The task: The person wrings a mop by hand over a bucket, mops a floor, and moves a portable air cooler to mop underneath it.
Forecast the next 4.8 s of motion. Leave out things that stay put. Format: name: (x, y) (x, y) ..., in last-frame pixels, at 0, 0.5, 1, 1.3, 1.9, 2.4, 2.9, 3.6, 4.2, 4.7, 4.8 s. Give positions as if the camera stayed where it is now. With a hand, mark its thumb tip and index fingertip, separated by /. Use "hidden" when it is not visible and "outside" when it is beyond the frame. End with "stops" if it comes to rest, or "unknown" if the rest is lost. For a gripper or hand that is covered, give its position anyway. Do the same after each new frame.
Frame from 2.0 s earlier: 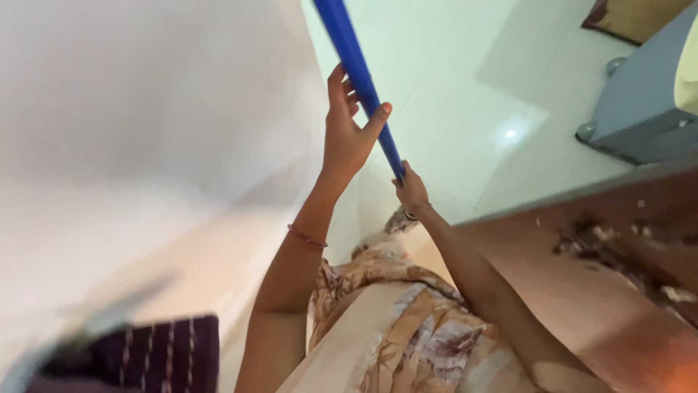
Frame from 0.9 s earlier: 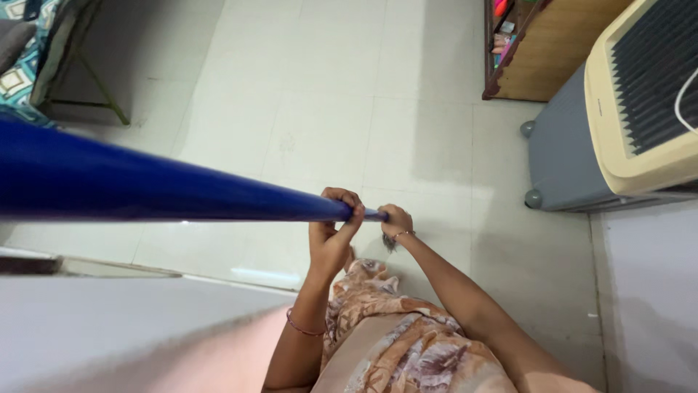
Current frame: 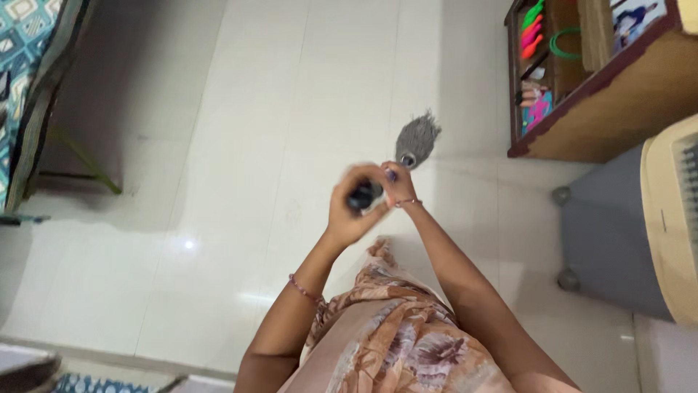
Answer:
blue-handled string mop: (390, 176) (395, 88) outside outside outside outside outside outside outside outside outside
left hand: (383, 189)/(363, 164) (389, 101)/(380, 118) (389, 3)/(385, 8) outside outside outside outside outside outside outside outside
right hand: (374, 182)/(379, 170) (386, 109)/(386, 106) (403, 40)/(410, 22) outside outside outside outside outside outside outside outside

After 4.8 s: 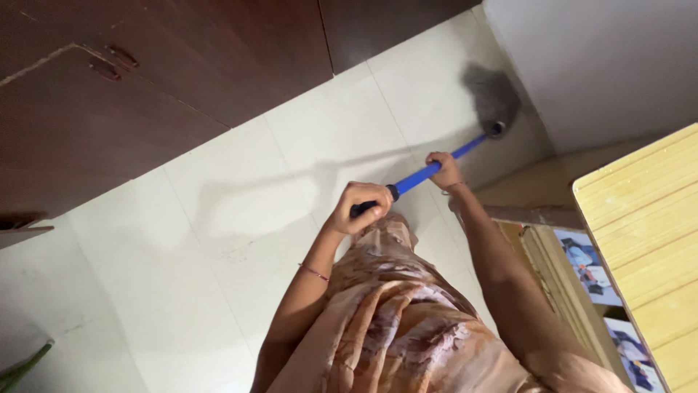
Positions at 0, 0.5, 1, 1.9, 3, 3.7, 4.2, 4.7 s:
blue-handled string mop: (432, 169) (371, 195) (309, 219) (405, 174) (120, 361) (328, 311) (323, 336) outside
left hand: (383, 209)/(377, 214) (329, 302)/(311, 312) (363, 352)/(343, 344) (358, 232)/(360, 225) outside outside outside outside
right hand: (421, 168)/(427, 163) (361, 195)/(360, 193) (299, 223)/(304, 217) (409, 167)/(402, 165) (166, 335)/(165, 328) (333, 275)/(340, 269) (344, 297)/(334, 299) outside

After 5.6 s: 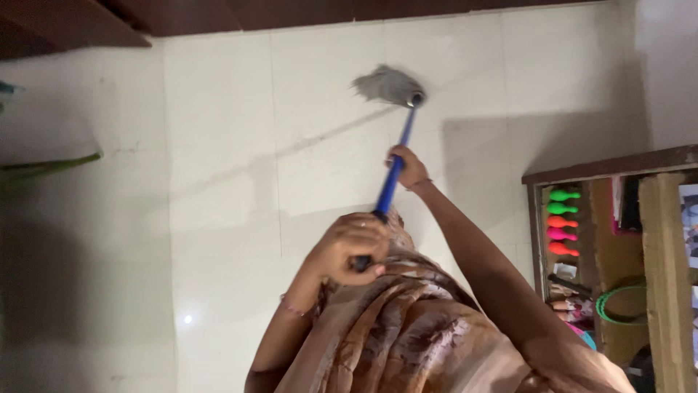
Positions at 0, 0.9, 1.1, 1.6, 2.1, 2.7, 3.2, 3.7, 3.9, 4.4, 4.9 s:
blue-handled string mop: (397, 165) (302, 224) (299, 198) (295, 85) (172, 50) (99, 91) (156, 112) (214, 147) (178, 151) (96, 214) (175, 177)
left hand: (384, 263)/(369, 262) (250, 369)/(236, 358) (276, 319)/(255, 315) (275, 151)/(278, 154) (143, 94)/(150, 96) (33, 78)/(59, 101) outside/(34, 155) (86, 185)/(119, 204) (52, 220)/(85, 239) (23, 276)/(43, 289) (87, 255)/(120, 264)
right hand: (386, 161)/(390, 154) (315, 227)/(309, 219) (311, 196)/(304, 192) (312, 94)/(302, 93) (200, 90)/(194, 82) (155, 132)/(152, 124) (221, 133)/(217, 130) (258, 150)/(248, 150) (223, 156)/(218, 156) (158, 225)/(143, 227) (217, 188)/(215, 184)

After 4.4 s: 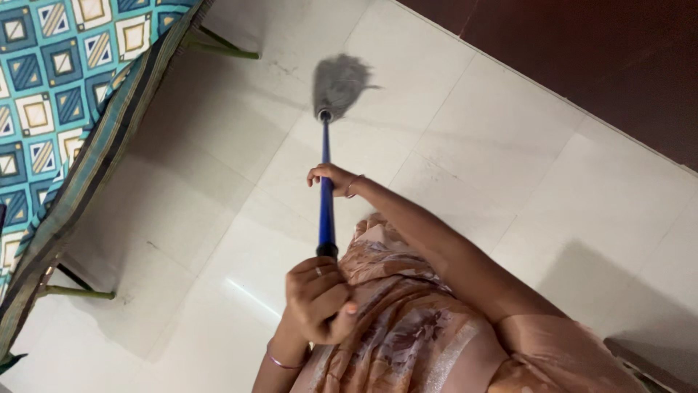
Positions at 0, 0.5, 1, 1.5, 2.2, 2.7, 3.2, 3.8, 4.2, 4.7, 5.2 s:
blue-handled string mop: (326, 186) (430, 213) (606, 267) (599, 328) (337, 307) (358, 373) outside outside outside outside outside
left hand: (356, 295)/(346, 302) (473, 356)/(445, 344) (587, 333)/(575, 331) (575, 380)/(545, 376) outside outside outside outside outside outside outside
right hand: (321, 193)/(310, 187) (402, 205)/(402, 200) (565, 240)/(579, 237) (561, 300)/(568, 298) (324, 277)/(316, 270) (339, 315)/(348, 311) (462, 353)/(470, 357) outside (345, 374)/(341, 373) (280, 361)/(278, 362) outside

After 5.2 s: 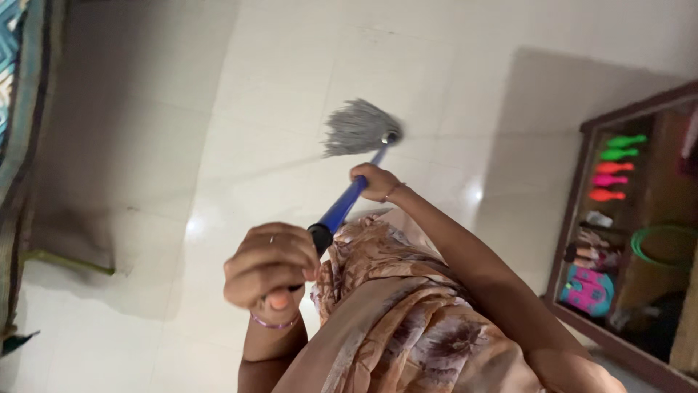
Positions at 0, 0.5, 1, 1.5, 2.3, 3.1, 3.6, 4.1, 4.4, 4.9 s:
blue-handled string mop: (359, 183) (512, 227) (410, 229) (239, 242) (322, 298) (451, 304) (326, 263) (223, 343) outside (315, 299)
left hand: (274, 309)/(308, 278) (473, 280)/(467, 278) (340, 304)/(334, 305) outside outside (387, 362)/(375, 367) outside outside outside outside
right hand: (356, 188)/(357, 186) (497, 212)/(499, 209) (413, 217)/(406, 212) (266, 224)/(254, 225) (335, 262)/(332, 263) (445, 271)/(441, 271) (343, 231)/(335, 232) (251, 298)/(245, 299) (229, 340)/(230, 341) (318, 263)/(319, 258)

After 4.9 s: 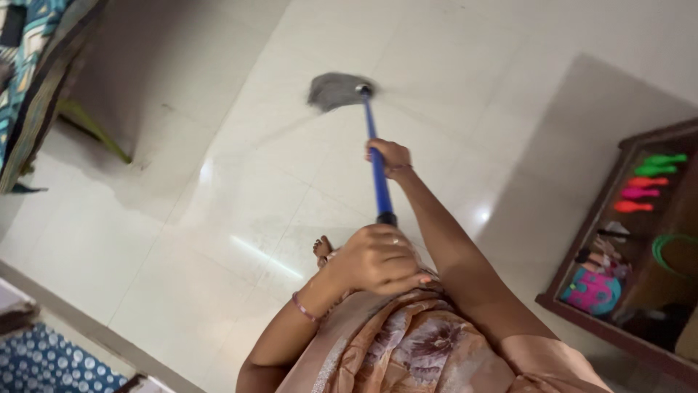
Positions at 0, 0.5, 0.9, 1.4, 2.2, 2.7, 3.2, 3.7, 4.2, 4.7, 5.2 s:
blue-handled string mop: (375, 156) (498, 196) (459, 212) (294, 179) (258, 253) (420, 304) (369, 324) (216, 286) (145, 352) (341, 332) (431, 391)
left hand: (428, 268)/(401, 269) (463, 274)/(451, 272) (408, 254)/(398, 263) (233, 296)/(222, 308) outside (347, 377)/(355, 377) outside outside outside outside outside
right hand: (366, 156)/(368, 152) (481, 186)/(493, 184) (450, 210)/(449, 208) (303, 183)/(302, 176) (276, 239)/(278, 235) (421, 272)/(425, 274) (387, 293)/(386, 292) (258, 255)/(255, 253) (192, 310)/(193, 311) (350, 288)/(349, 287) (426, 336)/(429, 337)

